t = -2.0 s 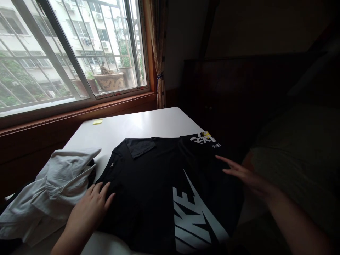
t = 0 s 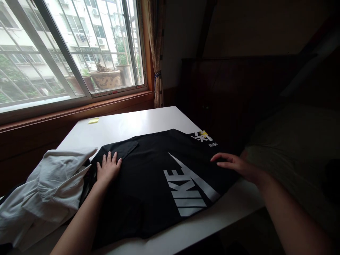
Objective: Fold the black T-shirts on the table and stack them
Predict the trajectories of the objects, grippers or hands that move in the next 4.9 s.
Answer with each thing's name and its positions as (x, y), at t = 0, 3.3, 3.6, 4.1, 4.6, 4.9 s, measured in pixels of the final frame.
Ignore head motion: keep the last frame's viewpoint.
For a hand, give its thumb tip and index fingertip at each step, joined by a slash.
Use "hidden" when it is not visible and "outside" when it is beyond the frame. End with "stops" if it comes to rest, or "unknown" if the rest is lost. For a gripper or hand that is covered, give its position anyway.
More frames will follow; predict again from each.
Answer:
black Nike T-shirt: (158, 181) (167, 185) (162, 182) stops
left hand: (120, 159)/(116, 152) (128, 164)/(123, 155) (137, 169)/(131, 158) (129, 154)/(125, 146) stops

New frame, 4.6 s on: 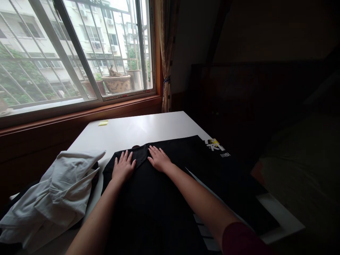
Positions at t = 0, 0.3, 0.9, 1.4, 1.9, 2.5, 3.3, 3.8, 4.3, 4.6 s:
black Nike T-shirt: (171, 193) (171, 193) (171, 193) (171, 193) (171, 193) (171, 193) (171, 193) (171, 193) (171, 193) (167, 199)
right hand: (148, 157)/(149, 149) (145, 152)/(146, 145) (159, 148)/(161, 141) (173, 144)/(176, 137) (194, 141)/(196, 137) (193, 161)/(189, 151) (206, 183)/(201, 171) (219, 183)/(213, 174) (239, 197)/(240, 188) (244, 206)/(242, 188)

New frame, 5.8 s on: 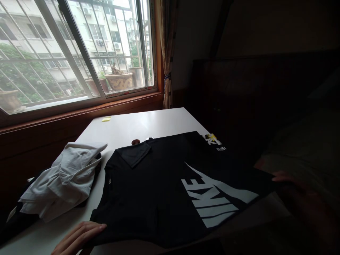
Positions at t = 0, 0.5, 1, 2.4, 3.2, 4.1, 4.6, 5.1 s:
black Nike T-shirt: (169, 186) (169, 181) (157, 161) (155, 173) stops
right hand: (276, 182)/(270, 183) (267, 157)/(265, 158) (220, 125)/(223, 125) (198, 139)/(197, 136) (196, 136)/(193, 135) (197, 133)/(196, 134) (154, 147)/(152, 145) (144, 154)/(143, 153)

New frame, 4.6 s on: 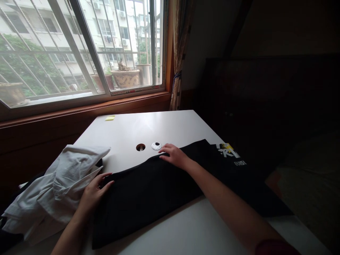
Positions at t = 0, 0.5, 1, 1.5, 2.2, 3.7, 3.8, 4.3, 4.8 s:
left hand: (114, 181)/(111, 175) (110, 178)/(108, 179) (112, 176)/(107, 169) (108, 176)/(109, 172) (149, 165)/(150, 158) (152, 155)/(150, 156) (151, 156)/(149, 156) (129, 164)/(131, 158) (122, 165)/(122, 158)
right hand: (162, 156)/(159, 154) (150, 164)/(148, 162) (152, 158)/(151, 154) (158, 156)/(155, 152) (174, 155)/(171, 153) (170, 150)/(170, 150) (173, 150)/(173, 149) (200, 150)/(197, 146) (214, 154)/(210, 148)

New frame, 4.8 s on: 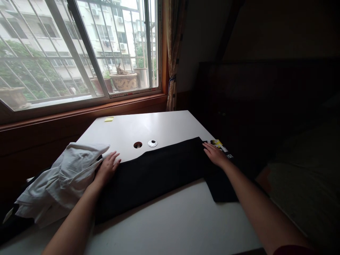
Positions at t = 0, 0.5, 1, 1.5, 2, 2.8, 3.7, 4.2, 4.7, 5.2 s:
black Nike T-shirt: (158, 173) (158, 173) (158, 173) (158, 173) (158, 173) (158, 173) (158, 173) (158, 173) (153, 180) (153, 181)
left hand: (120, 160)/(120, 154) (143, 186)/(145, 171) (127, 176)/(127, 164) (157, 185)/(160, 171) (153, 182)/(155, 169) (126, 178)/(126, 166) unknown
right hand: (204, 149)/(201, 144) (205, 150)/(202, 144) (205, 150)/(202, 145) (206, 150)/(202, 144) (206, 150)/(202, 145) (160, 167)/(157, 155) (191, 149)/(189, 142) (207, 155)/(210, 152) (212, 157)/(215, 157) (221, 156)/(221, 156)

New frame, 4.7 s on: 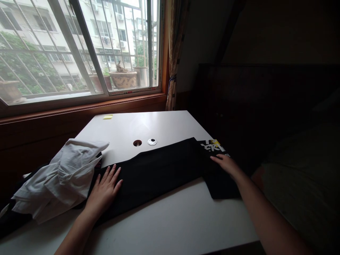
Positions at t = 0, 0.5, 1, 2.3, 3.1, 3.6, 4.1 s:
black Nike T-shirt: (156, 175) (156, 176) (147, 178) (147, 185) (155, 184) stops
left hand: (120, 182)/(120, 169) (125, 181)/(127, 170) (115, 178)/(117, 170) (115, 180)/(120, 175) (135, 165)/(135, 165) stops
right hand: (211, 156)/(213, 156) (219, 155)/(220, 155) (193, 142)/(194, 141) (186, 161)/(179, 154) (168, 218)/(166, 206) (169, 210)/(167, 208) (168, 211)/(165, 209)

